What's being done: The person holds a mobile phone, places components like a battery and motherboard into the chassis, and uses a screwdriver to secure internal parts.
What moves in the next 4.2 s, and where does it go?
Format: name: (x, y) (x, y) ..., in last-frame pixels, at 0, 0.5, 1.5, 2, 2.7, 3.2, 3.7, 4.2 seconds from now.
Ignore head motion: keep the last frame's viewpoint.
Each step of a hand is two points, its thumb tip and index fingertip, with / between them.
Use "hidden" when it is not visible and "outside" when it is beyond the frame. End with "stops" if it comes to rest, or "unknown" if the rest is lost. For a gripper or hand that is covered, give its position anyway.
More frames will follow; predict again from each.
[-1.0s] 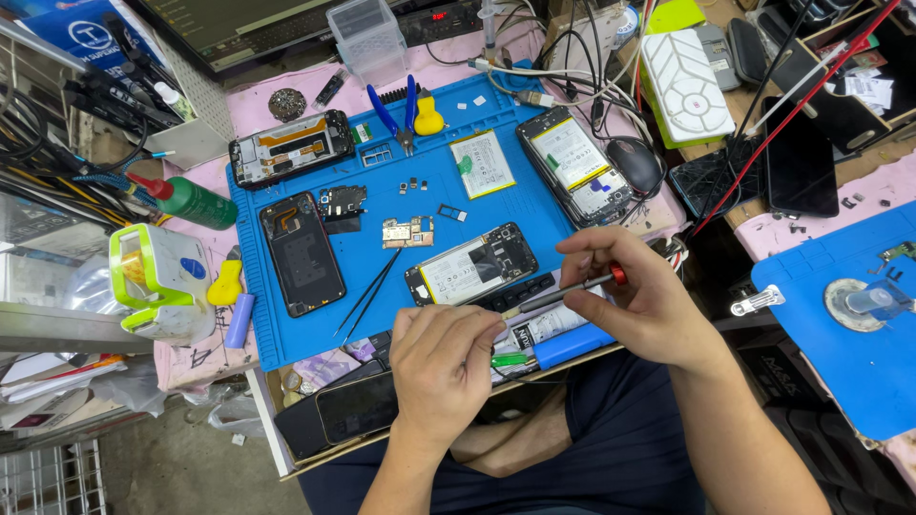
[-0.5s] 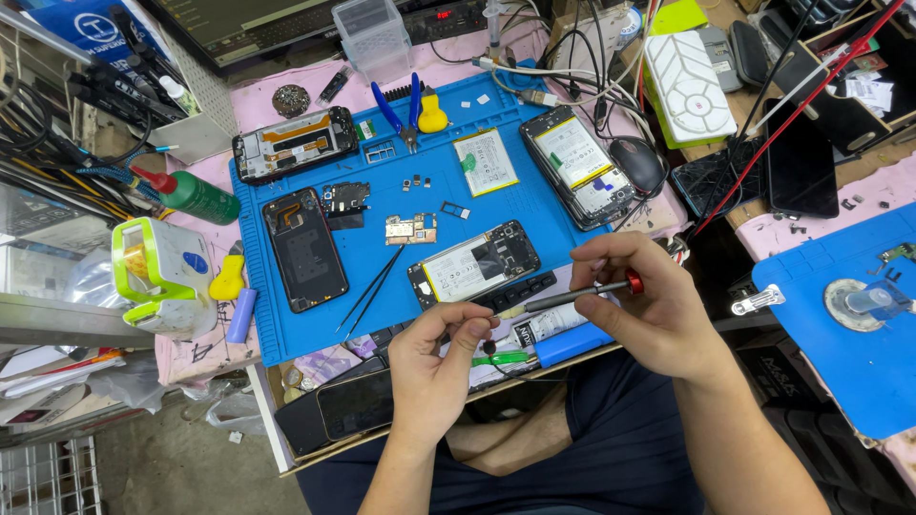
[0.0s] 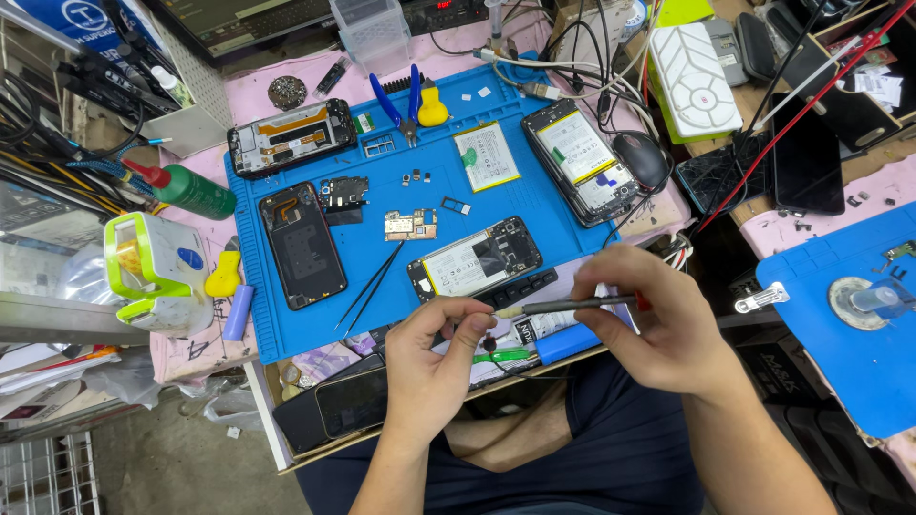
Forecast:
precision screwdriver with red cap: (572, 305) (575, 269) (543, 225) hidden hidden (535, 240) (535, 239) (546, 224)
left hand: (487, 315)/(486, 307) (487, 298)/(485, 262) (485, 288)/(484, 268) stops
right hand: (581, 317)/(586, 274) (573, 280)/(596, 234) (530, 242)/(536, 210) (528, 236)/(509, 214) (525, 238)/(511, 207) (539, 240)/(513, 219) (533, 237)/(521, 219) (537, 213)/(539, 195)

